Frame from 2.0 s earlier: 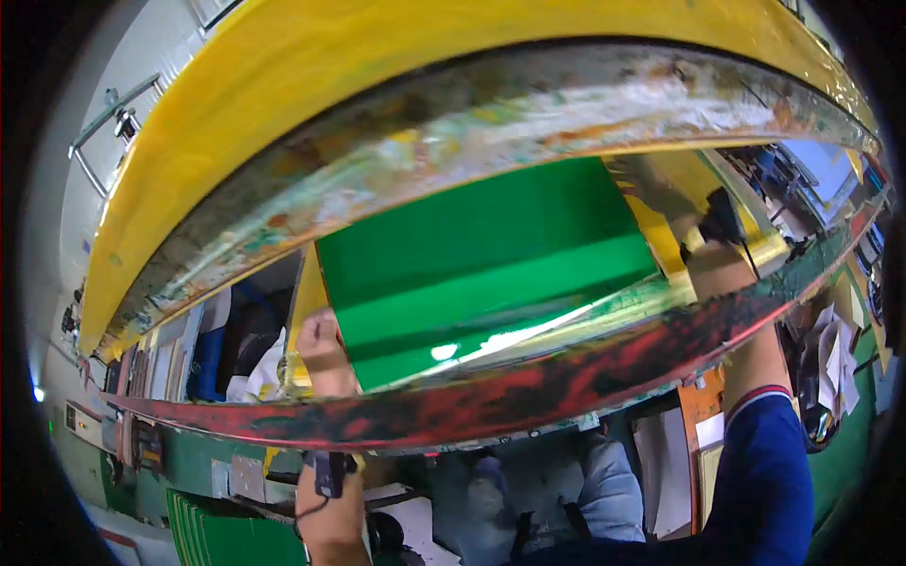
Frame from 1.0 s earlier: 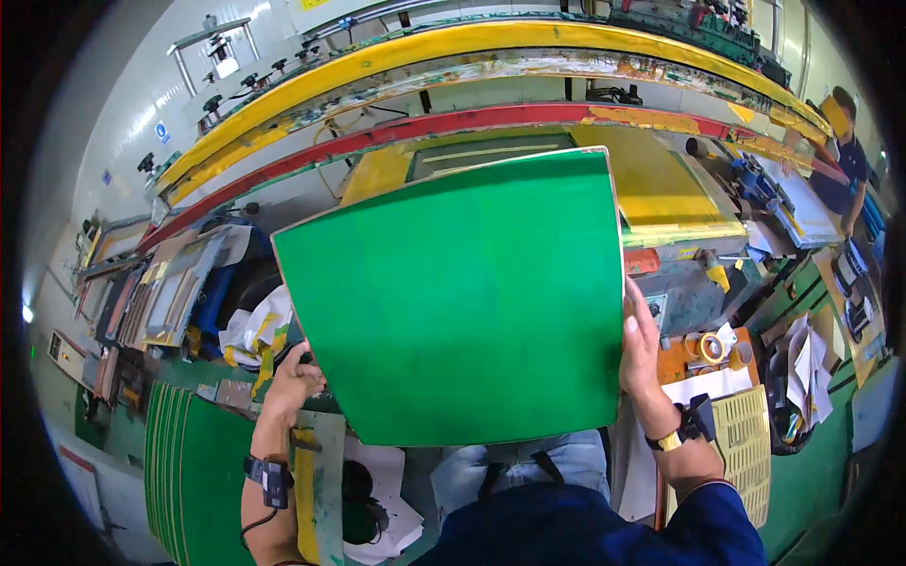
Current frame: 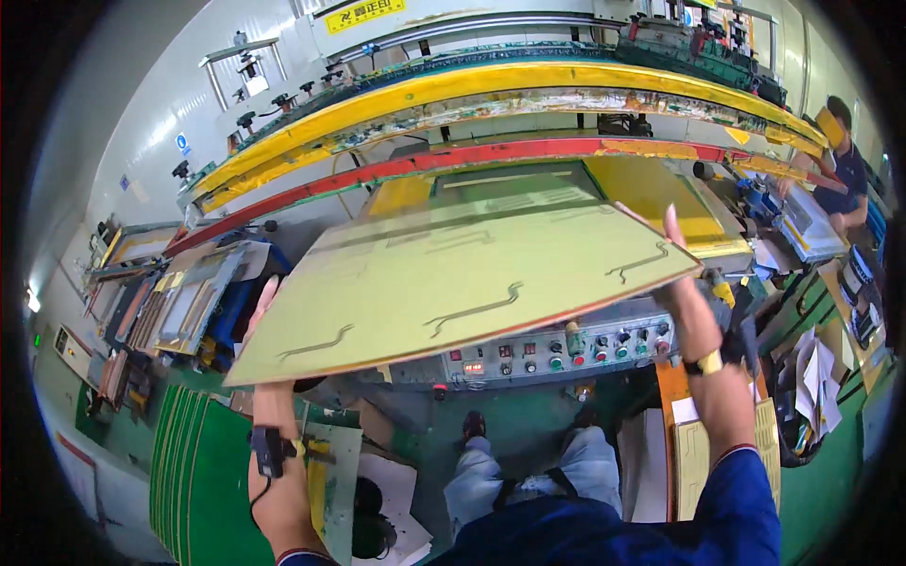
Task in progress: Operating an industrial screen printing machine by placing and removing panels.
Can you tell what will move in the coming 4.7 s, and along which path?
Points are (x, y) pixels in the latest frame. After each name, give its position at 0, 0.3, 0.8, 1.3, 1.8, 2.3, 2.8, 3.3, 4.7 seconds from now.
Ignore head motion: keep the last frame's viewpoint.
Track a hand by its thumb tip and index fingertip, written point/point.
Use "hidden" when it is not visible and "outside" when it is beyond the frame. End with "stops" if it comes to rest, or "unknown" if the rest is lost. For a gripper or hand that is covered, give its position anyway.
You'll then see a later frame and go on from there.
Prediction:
green-coated circuit panel: (467, 276) (507, 222) (520, 214) (523, 213) (525, 214) (519, 213) (520, 212) (516, 217) (549, 231)
pale yellow copper-patterned circuit panel: (725, 464) (725, 464) (725, 464) (725, 464) (725, 464) (725, 464) (725, 464) (725, 464) (737, 485)
left hand: (267, 305)/(278, 280) (365, 222)/(371, 211) (438, 229)/(440, 202) (443, 227)/(442, 200) (444, 229)/(443, 202) (442, 228)/(440, 202) (436, 264)/(427, 240) (437, 261)/(432, 247) (510, 425)/(515, 421)
right hand: (671, 205)/(618, 211) (636, 185)/(626, 203) (614, 201)/(612, 194) (617, 212)/(615, 203) (620, 213)/(619, 202) (618, 213)/(618, 202) (618, 212)/(619, 203) (630, 214)/(629, 206) (674, 448)/(682, 424)

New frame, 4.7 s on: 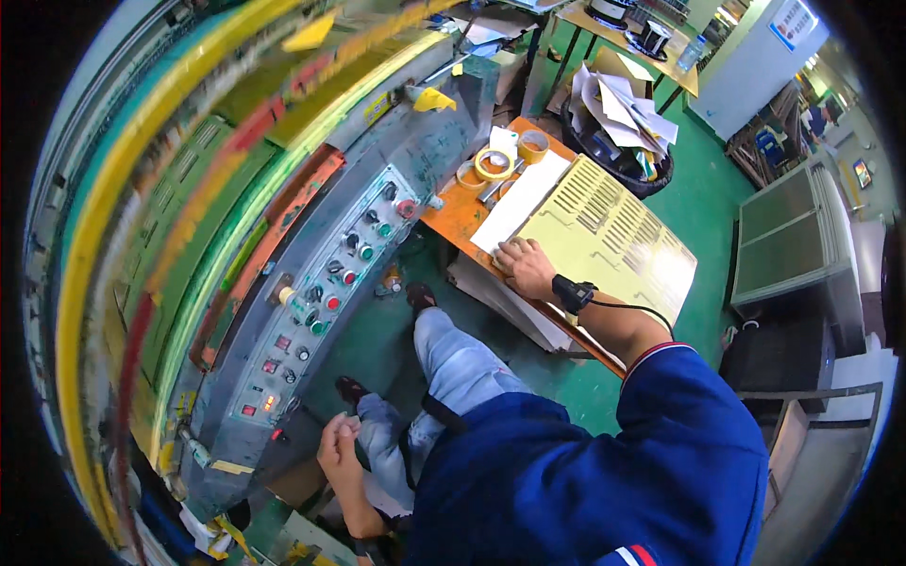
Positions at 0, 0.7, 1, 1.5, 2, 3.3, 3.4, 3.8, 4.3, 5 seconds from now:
pale yellow copper-patterned circuit panel: (612, 248) (591, 278) (583, 289) (509, 251) (313, 363) (330, 390) (332, 385) (334, 390) (329, 390) (322, 387)
left hand: (341, 428)/(342, 415) (443, 331)/(443, 322) (487, 302)/(491, 301) (362, 363)/(364, 349) (291, 506)/(292, 493) (325, 519)/(322, 497) stops
right hand: (512, 275)/(498, 250) (505, 352)/(490, 335) (511, 372)/(502, 350) (642, 291)/(618, 288) (499, 275)/(471, 275) (467, 305)/(464, 323) (470, 302)/(464, 319) (470, 298)/(458, 313) (469, 308)/(461, 317) (470, 317)/(460, 310)

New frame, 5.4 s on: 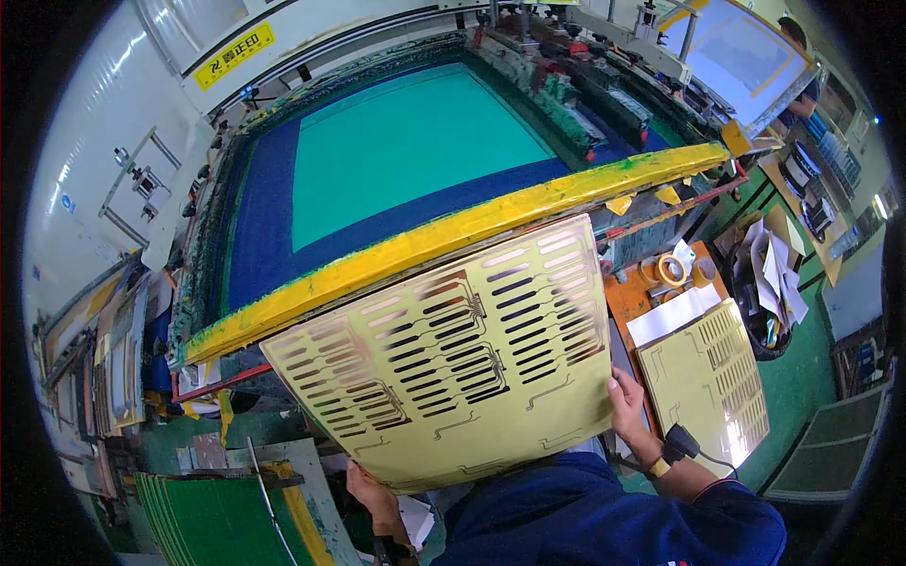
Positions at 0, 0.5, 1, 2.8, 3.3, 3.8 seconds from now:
green-coated circuit panel: hidden hidden hidden (383, 186) (219, 323) (191, 376)
pale yellow copper-patterned circuit panel: (456, 362) (455, 362) (455, 368) (709, 167) (495, 135) (417, 156)
left hand: (349, 464)/(361, 447) (351, 464)/(363, 446) (353, 465)/(365, 447) (275, 228)/(278, 220) (171, 441)/(174, 433) (172, 504)/(176, 498)
right hand: (611, 381)/(603, 369) (614, 377)/(605, 369) (615, 377)/(607, 373) (798, 230)/(797, 221) (652, 114)/(648, 114) (557, 128)/(562, 124)

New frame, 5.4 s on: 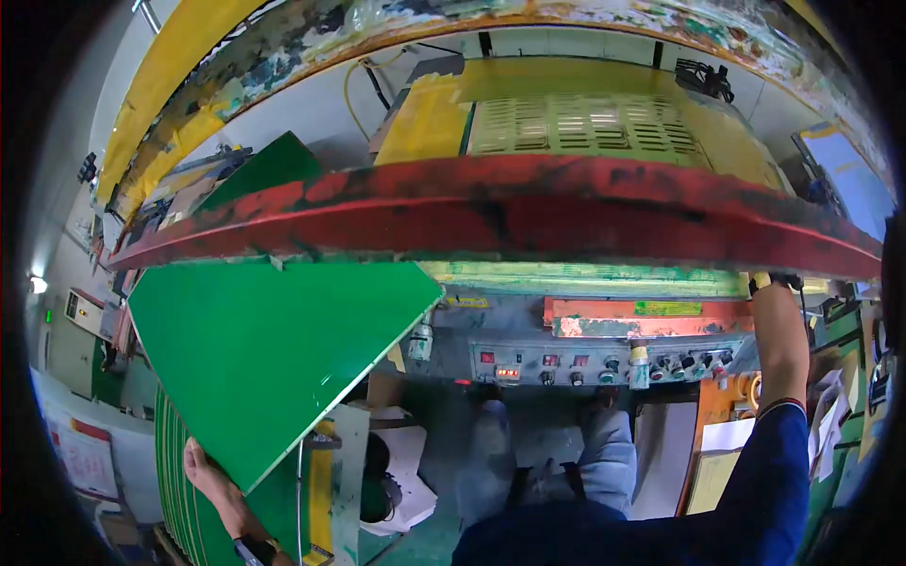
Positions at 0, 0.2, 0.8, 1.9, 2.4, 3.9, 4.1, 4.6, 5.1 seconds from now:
green-coated circuit panel: (269, 308) (272, 309) (274, 313) (251, 311) (265, 385) (202, 491) (207, 492) (195, 498) (214, 550)
pale yellow copper-patterned circuit panel: (587, 158) (588, 164) (586, 166) (577, 154) (563, 168) stops
left hand: (191, 439)/(199, 435) (193, 440)/(198, 431) (196, 441)/(202, 436) (199, 447)/(205, 435) (221, 543)/(227, 531) outside outside outside outside
right hand: (717, 200)/(721, 199) (713, 197)/(717, 197) (708, 185)/(713, 187) (473, 223)/(480, 214) (322, 301)/(305, 307) (244, 417)/(206, 415) (247, 424)/(213, 419) (248, 437)/(214, 417) (239, 506)/(194, 472)

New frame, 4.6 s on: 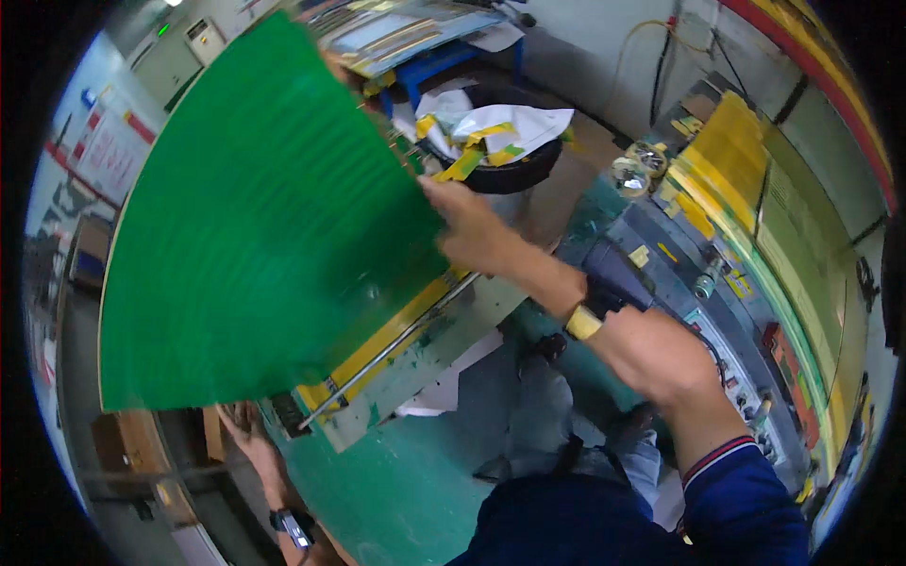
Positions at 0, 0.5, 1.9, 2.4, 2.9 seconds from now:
green-coated circuit panel: (262, 248) (243, 330) (301, 271) (348, 303) (348, 303)
left hand: (253, 415)/(215, 397) (249, 419)/(216, 409) (269, 439)/(226, 423) (268, 451)/(236, 433) (679, 452)/(722, 405)
right hand: (448, 230)/(425, 176) (445, 310)/(433, 217) (489, 245)/(449, 197) (500, 263)/(477, 239) (579, 351)/(573, 338)

